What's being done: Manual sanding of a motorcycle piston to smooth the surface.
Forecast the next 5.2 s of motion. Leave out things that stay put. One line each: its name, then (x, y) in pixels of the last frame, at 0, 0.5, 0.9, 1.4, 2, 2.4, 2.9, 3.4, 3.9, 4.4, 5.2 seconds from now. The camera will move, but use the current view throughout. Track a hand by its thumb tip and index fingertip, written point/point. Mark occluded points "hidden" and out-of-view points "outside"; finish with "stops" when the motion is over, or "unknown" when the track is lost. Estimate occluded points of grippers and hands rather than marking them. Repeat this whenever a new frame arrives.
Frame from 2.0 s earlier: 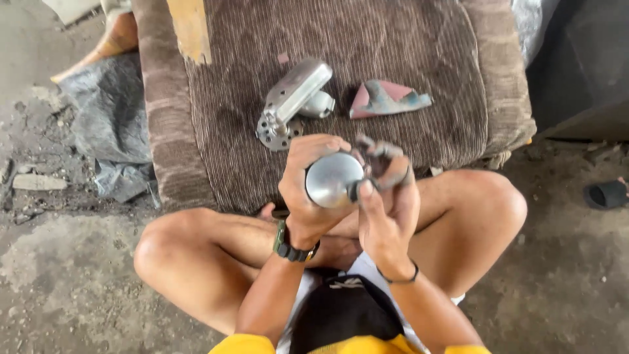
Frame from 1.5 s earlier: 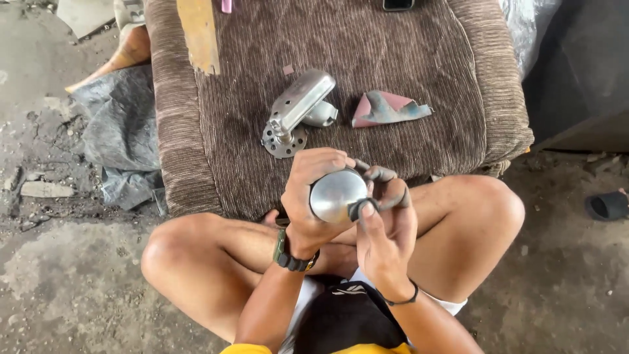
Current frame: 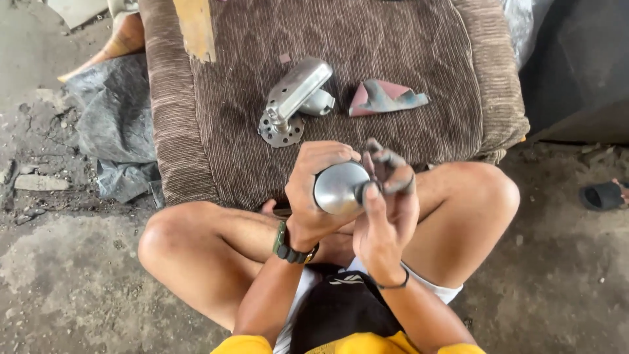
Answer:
domed silver metal piston part: (342, 188) (342, 189) (343, 190) (338, 183) (333, 186) (339, 185) (342, 185) (341, 184) (345, 185) (348, 185) (355, 183)
small dark folded sandpaper piece: (366, 192) (363, 206) (362, 194) (352, 206) (348, 211) (355, 201) (362, 189) (355, 200) (356, 204) (359, 205) (346, 207)
left hand: (375, 184)/(347, 158) (377, 184)/(348, 157) (381, 197)/(346, 159) (375, 194)/(340, 154) (371, 204)/(334, 155) (376, 195)/(340, 156) (377, 188)/(344, 154) (376, 196)/(345, 156) (376, 205)/(348, 156) (373, 211)/(355, 158) (375, 190)/(361, 154)
right hand: (368, 190)/(383, 198) (365, 199)/(379, 199) (368, 187)/(383, 151) (346, 203)/(355, 154) (346, 208)/(356, 151) (355, 196)/(356, 149) (364, 184)/(353, 142) (351, 201)/(355, 149) (348, 205)/(355, 150) (346, 214)/(350, 151) (343, 209)/(351, 141)

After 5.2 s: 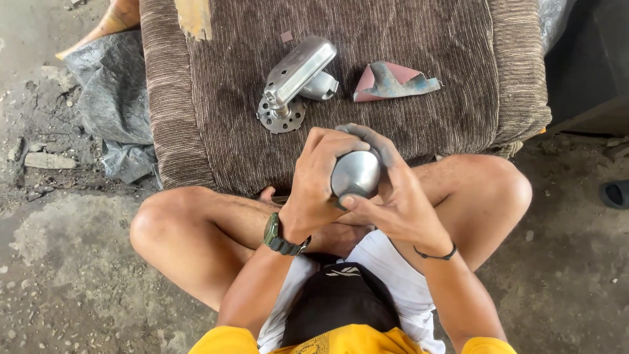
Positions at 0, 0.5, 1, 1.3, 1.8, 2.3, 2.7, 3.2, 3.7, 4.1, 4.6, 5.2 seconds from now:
small dark folded sandpaper piece: (345, 201) (347, 198) (347, 188) (343, 186) (362, 182) (361, 179) (353, 173) (359, 174) (340, 195) (352, 162) (345, 175) (342, 184)
left hand: (376, 183)/(363, 145) (370, 187)/(363, 145) (376, 176)/(367, 149) (372, 170)/(366, 143) (364, 183)/(363, 144) (364, 183)/(363, 148) (367, 178)/(366, 151) (363, 185)/(360, 156) (365, 184)/(360, 155) stops
right hand: (341, 203)/(353, 130) (348, 200)/(354, 128) (341, 194)/(349, 125) (339, 191)/(344, 119) (357, 196)/(344, 116) (356, 192)/(339, 121) (353, 181)/(337, 125) (352, 184)/(334, 130) (343, 196)/(333, 128) (351, 167)/(334, 133) (345, 180)/(333, 137) (339, 192)/(329, 138)

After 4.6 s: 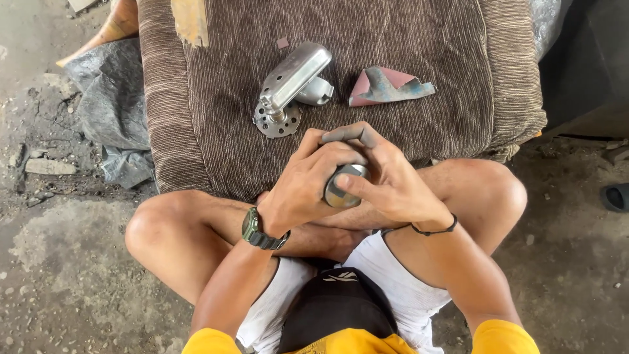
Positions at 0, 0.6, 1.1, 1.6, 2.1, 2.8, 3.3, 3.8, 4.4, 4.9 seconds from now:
small dark folded sandpaper piece: (342, 178) (339, 187) (347, 182) (357, 178) (345, 173) (337, 196) (354, 176) (354, 196) (344, 204) (352, 200)
left hand: (362, 184)/(359, 162) (358, 183)/(356, 162) (360, 186)/(358, 165) (364, 202)/(361, 163) (369, 190)/(364, 158) (368, 198)/(365, 164) (367, 200)/(361, 160) (364, 204)/(357, 159) (367, 205)/(362, 156) (363, 200)/(356, 150)
right hand: (341, 183)/(329, 140) (335, 194)/(326, 141) (345, 188)/(325, 141) (358, 184)/(330, 147) (345, 185)/(327, 151) (340, 202)/(323, 145) (348, 184)/(329, 137) (352, 206)/(334, 136) (346, 211)/(336, 130) (350, 211)/(339, 129)

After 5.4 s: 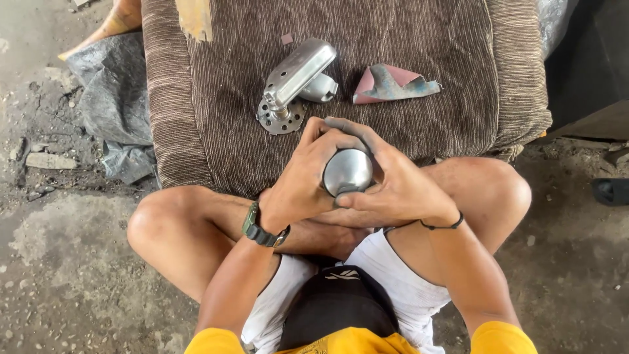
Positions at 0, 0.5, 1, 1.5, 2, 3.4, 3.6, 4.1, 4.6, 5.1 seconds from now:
domed silver metal piston part: (348, 173) (349, 172) (343, 175) (341, 176) (337, 173) (330, 166) (337, 165) (353, 190) (348, 190) (344, 188)
small dark folded sandpaper piece: (343, 197) (344, 196) (354, 199) (362, 192) (361, 181) (357, 171) (360, 170) (359, 173) (358, 177) (364, 175)
left hand: (364, 194)/(362, 146) (353, 183)/(359, 149) (358, 191)/(360, 156) (356, 200)/(360, 158) (365, 187)/(353, 148) (363, 170)/(325, 137) (363, 168)/(333, 125) (376, 197)/(367, 166) (374, 192)/(367, 164) (370, 190)/(362, 161)
right hand: (340, 211)/(337, 122) (344, 205)/(334, 121) (350, 207)/(336, 125) (357, 206)/(339, 126) (354, 185)/(339, 122) (360, 168)/(330, 126) (366, 165)/(344, 116) (362, 171)/(339, 129) (358, 180)/(333, 137) (366, 174)/(338, 137)

